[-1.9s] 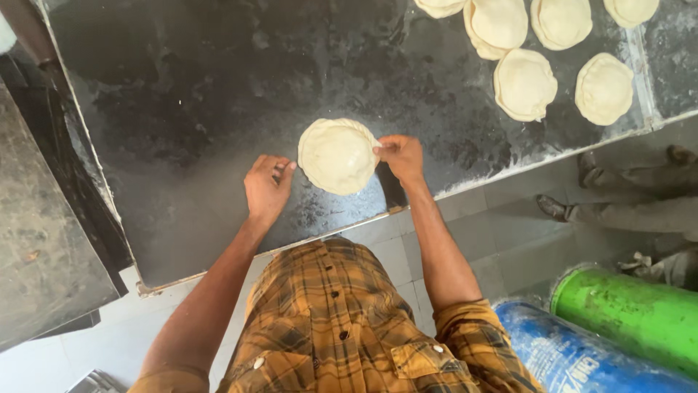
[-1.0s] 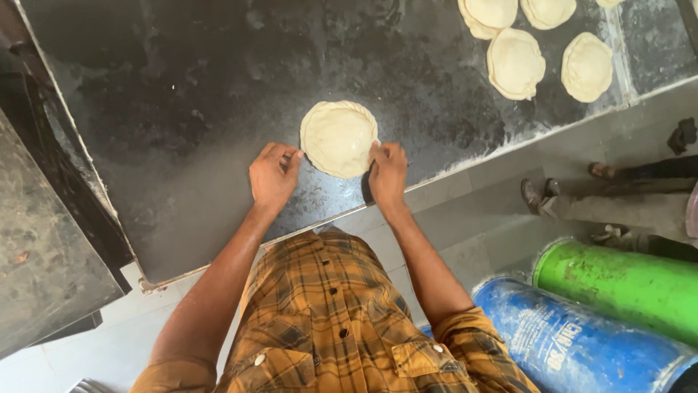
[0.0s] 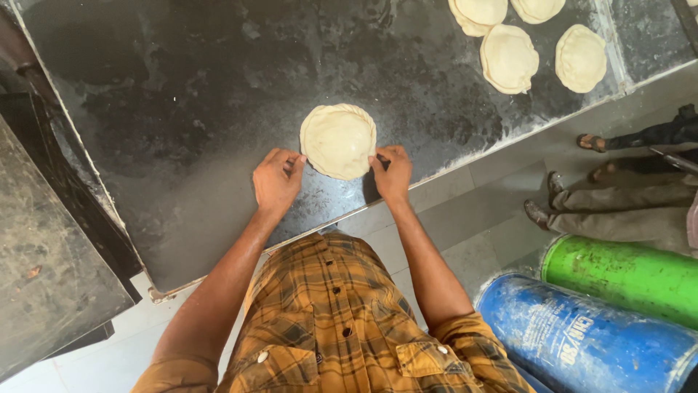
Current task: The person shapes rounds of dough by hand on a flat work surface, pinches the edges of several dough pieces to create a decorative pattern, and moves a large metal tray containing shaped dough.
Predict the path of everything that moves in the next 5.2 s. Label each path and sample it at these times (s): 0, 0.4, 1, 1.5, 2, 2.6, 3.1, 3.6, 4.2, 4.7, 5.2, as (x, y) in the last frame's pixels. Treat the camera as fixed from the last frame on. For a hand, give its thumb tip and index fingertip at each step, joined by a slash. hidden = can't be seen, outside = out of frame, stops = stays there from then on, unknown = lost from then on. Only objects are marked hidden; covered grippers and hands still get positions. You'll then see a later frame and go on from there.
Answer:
dough round with crimped edge: (338, 141) (339, 141) (337, 137) (338, 139) (333, 141) (338, 138) (327, 128) (324, 129) (320, 127) stops
left hand: (303, 158)/(298, 159) (304, 157)/(299, 159) (305, 159)/(300, 161) (306, 159)/(301, 162) (341, 128)/(329, 106) (315, 147)/(293, 125) (268, 164)/(260, 161) (267, 163)/(264, 161) stops
right hand: (373, 158)/(378, 149) (370, 173)/(367, 161) (366, 179)/(365, 164) (360, 181)/(362, 168) (354, 139)/(365, 131) (359, 115)/(362, 101) (361, 110)/(359, 102) (359, 117)/(362, 105) (356, 127)/(359, 115) (361, 144)/(357, 129) (351, 155)/(346, 139)

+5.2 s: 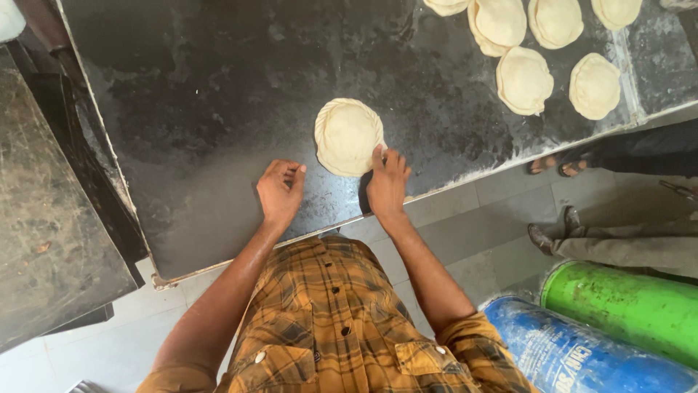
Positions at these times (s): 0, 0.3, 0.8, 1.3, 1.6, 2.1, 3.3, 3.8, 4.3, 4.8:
dough round with crimped edge: (349, 138) (348, 138) (349, 139) (348, 140) (347, 137) (347, 151) (333, 133) stops
left hand: (302, 167)/(298, 168) (303, 168)/(299, 169) (304, 170)/(300, 171) (306, 170)/(302, 171) (306, 170)/(301, 172) (337, 134)/(318, 109) (289, 149)/(280, 140) (290, 148)/(283, 143) stops
right hand: (379, 165)/(376, 149) (379, 153)/(387, 145) (380, 159)/(384, 153) (375, 172)/(375, 161) (371, 159)/(377, 158) (383, 166)/(392, 155) (362, 124)/(364, 114) (369, 133)/(363, 121) (367, 133)/(369, 124) (370, 138)/(373, 127)

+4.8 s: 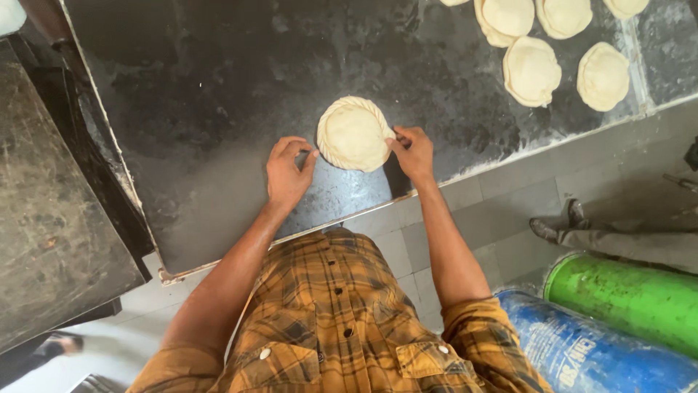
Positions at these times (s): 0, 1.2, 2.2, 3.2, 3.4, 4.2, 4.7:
left hand: (314, 153)/(308, 149) (317, 155)/(312, 154) (316, 155)/(310, 154) (316, 159)/(311, 158) (316, 158)/(311, 158) (353, 120)/(346, 99) (361, 132)/(350, 108)
right hand: (390, 139)/(395, 129) (388, 152)/(394, 145) (374, 170)/(370, 161) (370, 166)/(376, 164) (362, 178)/(364, 169) (355, 183)/(357, 174) (372, 150)/(388, 137)

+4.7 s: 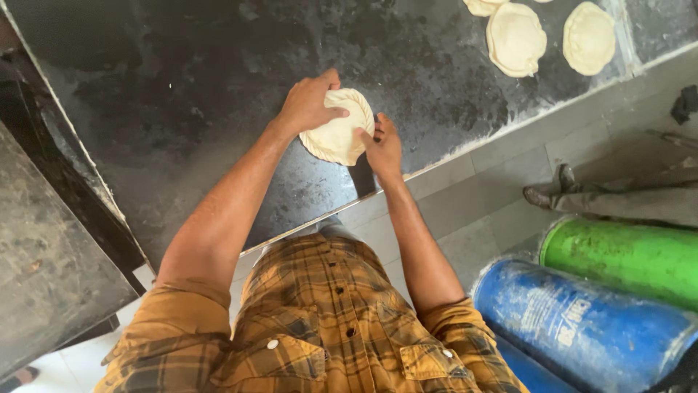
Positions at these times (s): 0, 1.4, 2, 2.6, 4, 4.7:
dough round with crimped edge: (337, 127) (318, 112) (318, 111) (320, 112) (316, 101) (319, 97)
left hand: (347, 113)/(334, 87) (275, 137)/(268, 132) (278, 136)/(271, 133) (278, 136)/(271, 135) (256, 115)/(255, 103) (249, 104)/(258, 98)
right hand: (361, 132)/(376, 116) (366, 118)/(355, 113) (361, 121)/(354, 120) (356, 115)/(357, 115) (296, 148)/(311, 78) (272, 152)/(286, 79)

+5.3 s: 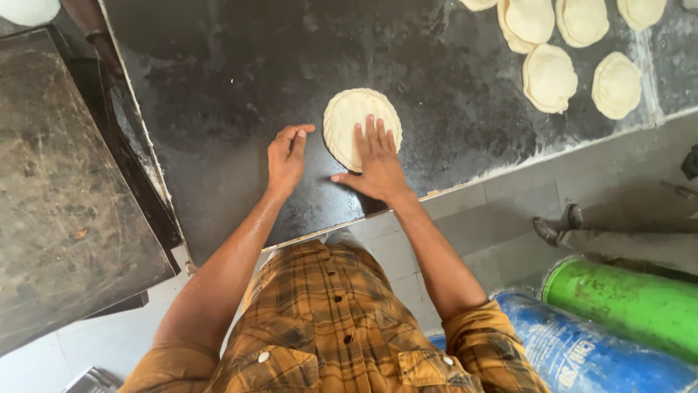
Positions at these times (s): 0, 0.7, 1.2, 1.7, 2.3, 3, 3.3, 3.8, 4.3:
dough round with crimped edge: (362, 130) (364, 127) (363, 119) (365, 126) (381, 134) (395, 138) (392, 140) (384, 137) (400, 150)
left hand: (302, 130)/(309, 127) (303, 130)/(311, 129) (299, 125)/(312, 129) (336, 154)/(319, 117) (378, 184)/(362, 123) (395, 181)/(372, 126) (384, 156)/(358, 111) (382, 117)/(370, 99) (388, 157)/(395, 129)
right hand: (334, 175)/(366, 116) (326, 146)/(353, 88) (319, 177)/(338, 121) (383, 181)/(429, 124) (381, 181)/(409, 115) (402, 184)/(424, 113) (402, 168)/(423, 104) (390, 120)/(398, 102) (415, 150)/(424, 133)

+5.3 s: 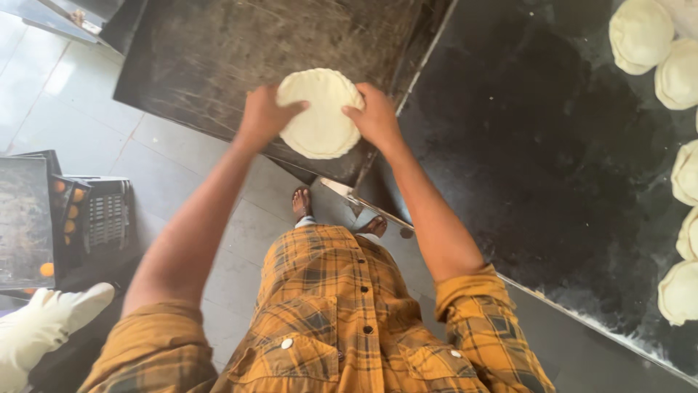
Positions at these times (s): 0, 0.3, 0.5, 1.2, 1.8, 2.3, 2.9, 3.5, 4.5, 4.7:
dough round with crimped edge: (320, 112) (326, 119) (325, 122) (316, 89) (316, 89) hidden hidden hidden hidden hidden
plain filled dough round: (685, 293) (685, 293) (685, 293) (685, 293) (685, 293) (685, 293) (593, 254) (610, 256) (562, 227) (573, 230)
left hand: (304, 105)/(283, 83) (327, 137)/(319, 95) (330, 135)/(324, 94) (327, 133)/(319, 94) (439, 222)/(441, 218) (569, 264)/(564, 259) (592, 248)/(574, 239) (610, 247)/(599, 236) (541, 229)/(539, 201) (549, 245)/(554, 213)
right hand: (346, 108)/(353, 86) (323, 149)/(332, 102) (316, 146)/(332, 98) (313, 157)/(328, 100) (437, 255)/(442, 232) (637, 326)/(636, 321) (609, 248)/(615, 253) (625, 260)/(627, 261) (589, 251)/(592, 241) (576, 263)/(586, 246)

